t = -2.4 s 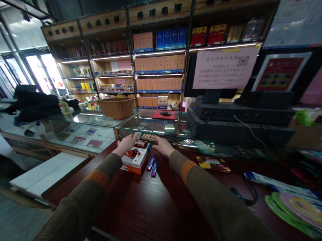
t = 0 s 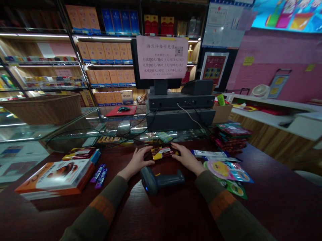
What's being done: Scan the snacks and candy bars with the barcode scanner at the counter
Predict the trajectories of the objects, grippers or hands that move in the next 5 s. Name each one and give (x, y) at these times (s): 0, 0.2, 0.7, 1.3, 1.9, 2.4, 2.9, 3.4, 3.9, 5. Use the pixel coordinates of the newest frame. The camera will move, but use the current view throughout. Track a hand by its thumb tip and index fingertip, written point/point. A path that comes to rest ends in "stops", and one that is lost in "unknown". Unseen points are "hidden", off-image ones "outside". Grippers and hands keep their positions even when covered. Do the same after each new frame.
black handheld barcode scanner: (159, 181) (159, 181) (159, 181) (159, 181) (159, 181) (159, 181) (152, 186) (153, 173) (149, 176) (152, 178)
yellow and dark red snack packet: (162, 153) (161, 153) (160, 150) (158, 151) (156, 153) (147, 149) (129, 153) stops
left hand: (154, 162)/(153, 147) (153, 161)/(153, 147) (151, 153)/(152, 151) (149, 159)/(148, 140) (146, 158)/(151, 145) (138, 156)/(141, 143) (121, 160)/(124, 146) stops
right hand: (173, 156)/(170, 143) (173, 156)/(170, 144) (172, 149)/(169, 146) (169, 147)/(167, 147) (167, 149)/(165, 149) (165, 153)/(162, 150) (165, 196)/(157, 170) (166, 176)/(158, 165) (160, 180)/(156, 170) (162, 184)/(155, 167)

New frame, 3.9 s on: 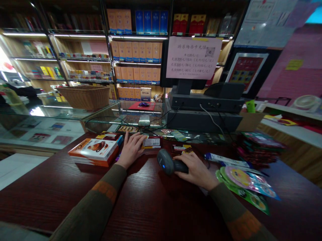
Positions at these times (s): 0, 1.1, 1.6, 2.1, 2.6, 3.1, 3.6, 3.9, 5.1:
yellow and dark red snack packet: (151, 143) (151, 142) (152, 142) (154, 143) (155, 144) (153, 139) (152, 137) (149, 135) (108, 127)
left hand: (142, 147)/(147, 136) (143, 147)/(146, 136) (143, 146)/(146, 136) (144, 147)/(149, 136) (145, 147)/(150, 137) (143, 144)/(143, 133) (141, 139)/(139, 131) (139, 141)/(139, 130) (100, 136)/(107, 130)
right hand: (176, 171)/(173, 162) (176, 176)/(172, 160) (181, 153)/(177, 148) (171, 137)/(169, 142) (167, 136)/(167, 142) (164, 137)/(168, 140) (159, 144)/(164, 132) (157, 143)/(159, 128) (117, 135)/(118, 123)

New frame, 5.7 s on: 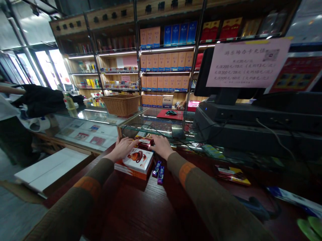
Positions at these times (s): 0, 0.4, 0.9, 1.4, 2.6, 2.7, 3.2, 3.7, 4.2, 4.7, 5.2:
yellow and dark red snack packet: (231, 173) (231, 173) (231, 173) (231, 173) (231, 173) (231, 173) (231, 173) (229, 171) (228, 169) (228, 162) (220, 158)
left hand: (132, 145)/(138, 142) (133, 144)/(137, 143) (133, 144)/(138, 144) (134, 145)/(140, 142) (196, 158)/(194, 155) (199, 159)/(197, 155) (210, 164)/(208, 160) (219, 159)/(216, 162) (221, 158)/(217, 162) (222, 166)/(218, 155) (211, 167)/(206, 151)
right hand: (149, 148)/(151, 138) (148, 149)/(150, 140) (148, 149)/(150, 138) (153, 148)/(153, 137) (221, 167)/(216, 154) (225, 170)/(220, 157) (248, 180)/(242, 167) (251, 183)/(246, 169) (249, 184)/(243, 167) (250, 178)/(243, 164) (248, 174)/(238, 164)

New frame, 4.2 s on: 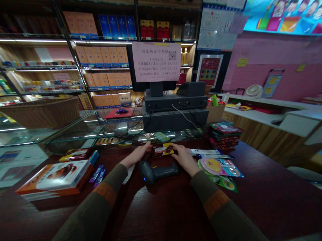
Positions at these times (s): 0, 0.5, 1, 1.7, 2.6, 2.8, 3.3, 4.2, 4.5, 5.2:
black handheld barcode scanner: (155, 172) (155, 172) (155, 172) (155, 172) (155, 172) (155, 172) (155, 172) (149, 174) (149, 172) (146, 167)
yellow and dark red snack packet: (163, 149) (160, 144) (151, 142) (150, 148) (151, 151) (151, 151) (150, 151) (133, 145) stops
left hand: (150, 143)/(154, 146) (147, 149)/(149, 141) (141, 153)/(139, 141) (138, 151)/(140, 146) (140, 157)/(141, 142) (139, 158)/(141, 144) (138, 158)/(140, 144) (123, 155)/(122, 142) (123, 155)/(122, 142) (125, 156)/(124, 143)
right hand: (173, 154)/(170, 144) (171, 150)/(166, 142) (163, 148)/(159, 143) (162, 149)/(158, 146) (161, 147)/(160, 145) (161, 147)/(159, 146) (161, 148)/(159, 143) (160, 180)/(153, 167) (160, 177)/(153, 168) (155, 174)/(150, 163)

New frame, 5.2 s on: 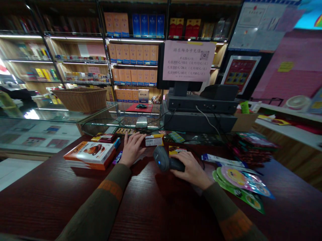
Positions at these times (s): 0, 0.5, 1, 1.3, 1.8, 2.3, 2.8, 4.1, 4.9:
yellow and dark red snack packet: (154, 140) (154, 140) (154, 139) (155, 139) (157, 140) (158, 141) (158, 141) (155, 141) (137, 140)
left hand: (145, 147)/(146, 135) (144, 147)/(146, 135) (144, 146)/(146, 134) (145, 146)/(146, 134) (146, 146)/(148, 135) (147, 146)/(149, 136) (146, 145)/(149, 135) (147, 149)/(146, 134) (123, 144)/(130, 131)
right hand: (172, 170)/(169, 158) (172, 172)/(169, 157) (174, 176)/(170, 161) (174, 167)/(172, 155) (172, 136)/(170, 141) (169, 134)/(167, 141) (168, 135)/(168, 141) (163, 151)/(163, 137) (146, 149)/(141, 134)

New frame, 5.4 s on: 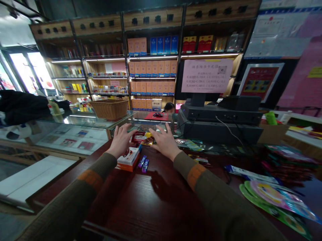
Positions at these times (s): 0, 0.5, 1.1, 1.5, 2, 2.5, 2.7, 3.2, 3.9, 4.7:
yellow and dark red snack packet: (143, 139) (131, 137) (131, 140) stops
left hand: (132, 142)/(137, 131) (120, 142)/(126, 132) (122, 145)/(127, 135) (122, 146)/(127, 136) (121, 147)/(127, 138) (121, 145)/(127, 136) (121, 144)/(128, 135) (135, 145)/(143, 138) (166, 154)/(171, 151) (179, 158)/(183, 153)
right hand: (151, 145)/(148, 130) (137, 144)/(137, 131) (134, 144)/(137, 135) (133, 144)/(136, 135) (134, 145)/(135, 135) (136, 144)/(136, 135) (139, 144)/(139, 135) (153, 147)/(152, 138) (191, 155)/(188, 145) (210, 163)/(208, 153)

